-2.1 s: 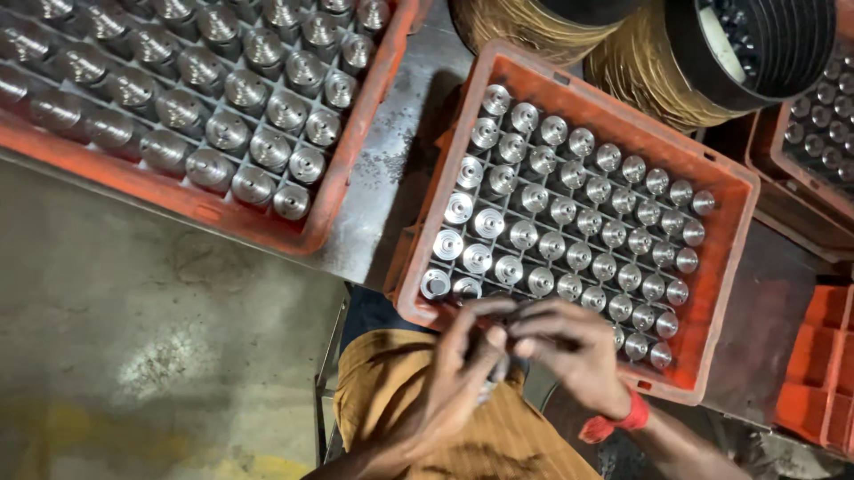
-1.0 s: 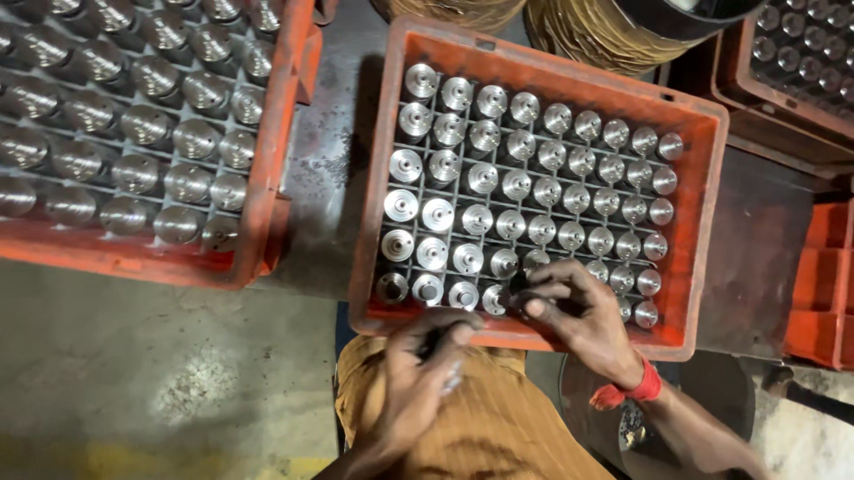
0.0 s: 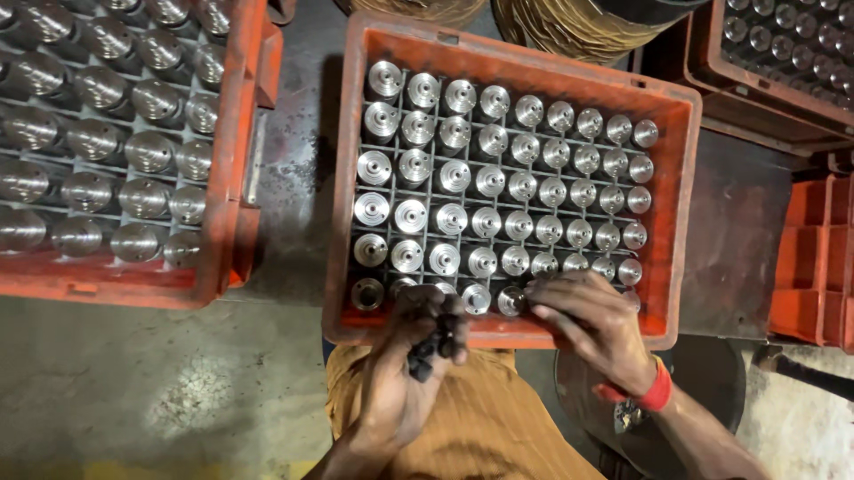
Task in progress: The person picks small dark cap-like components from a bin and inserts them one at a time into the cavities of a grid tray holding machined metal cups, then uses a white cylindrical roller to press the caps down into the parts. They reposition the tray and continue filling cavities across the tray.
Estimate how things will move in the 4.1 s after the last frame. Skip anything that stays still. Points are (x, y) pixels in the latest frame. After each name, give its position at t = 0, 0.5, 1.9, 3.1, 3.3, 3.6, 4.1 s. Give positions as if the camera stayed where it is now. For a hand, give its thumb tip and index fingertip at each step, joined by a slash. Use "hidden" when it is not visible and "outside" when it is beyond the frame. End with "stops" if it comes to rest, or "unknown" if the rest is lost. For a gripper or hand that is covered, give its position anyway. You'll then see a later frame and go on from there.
handful of small dark caps: (431, 347) (451, 351) (472, 364) (484, 363) (491, 349) (531, 400) (487, 381)
small dark cap: hidden hidden hidden hidden hidden (566, 388) (619, 308)
left hand: (431, 320)/(442, 302) (456, 329)/(462, 284) (492, 334)/(502, 332) (481, 315)/(491, 327) (475, 324)/(490, 329) (544, 383)/(553, 337) (500, 341)/(512, 352)
right hand: (543, 314)/(534, 293) (526, 322)/(518, 289) (574, 333)/(570, 309) (593, 325)/(591, 302) (586, 325)/(585, 302) (562, 392)/(561, 361) (616, 326)/(622, 311)

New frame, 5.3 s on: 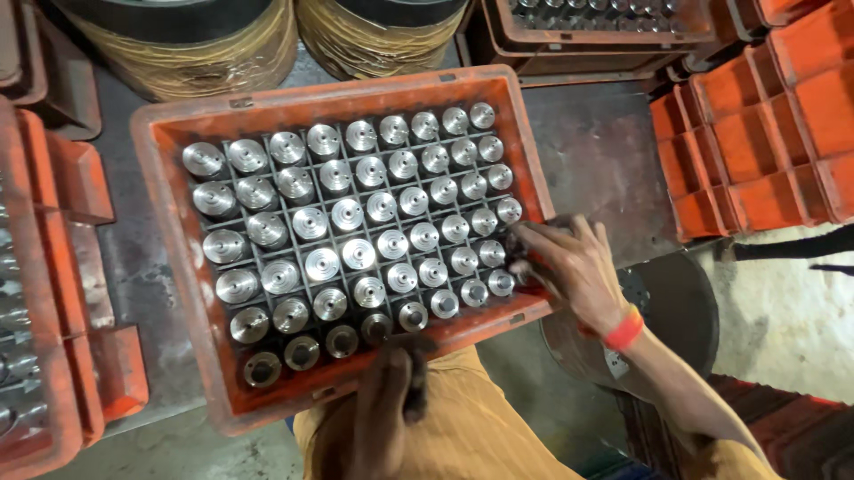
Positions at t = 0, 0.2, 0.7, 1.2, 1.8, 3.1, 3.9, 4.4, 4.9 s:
handful of small dark caps: (415, 384) (453, 393) (397, 401) hidden hidden hidden (374, 315) (395, 322) (387, 326)
left hand: (402, 351)/(424, 347) (460, 377)/(456, 331) (387, 360)/(409, 361) (322, 301)/(312, 290) (326, 298)/(304, 281) (420, 300)/(425, 272) (364, 288)/(373, 277) (396, 292)/(403, 288) (389, 297)/(392, 267)
right hand: (536, 267)/(523, 234) (502, 367)/(483, 332) (501, 268)/(497, 250) (495, 157)/(487, 128) (348, 21)/(329, 4) (403, 320)/(406, 309) (482, 281)/(459, 247) (462, 266)/(456, 250) (449, 282)/(431, 252)

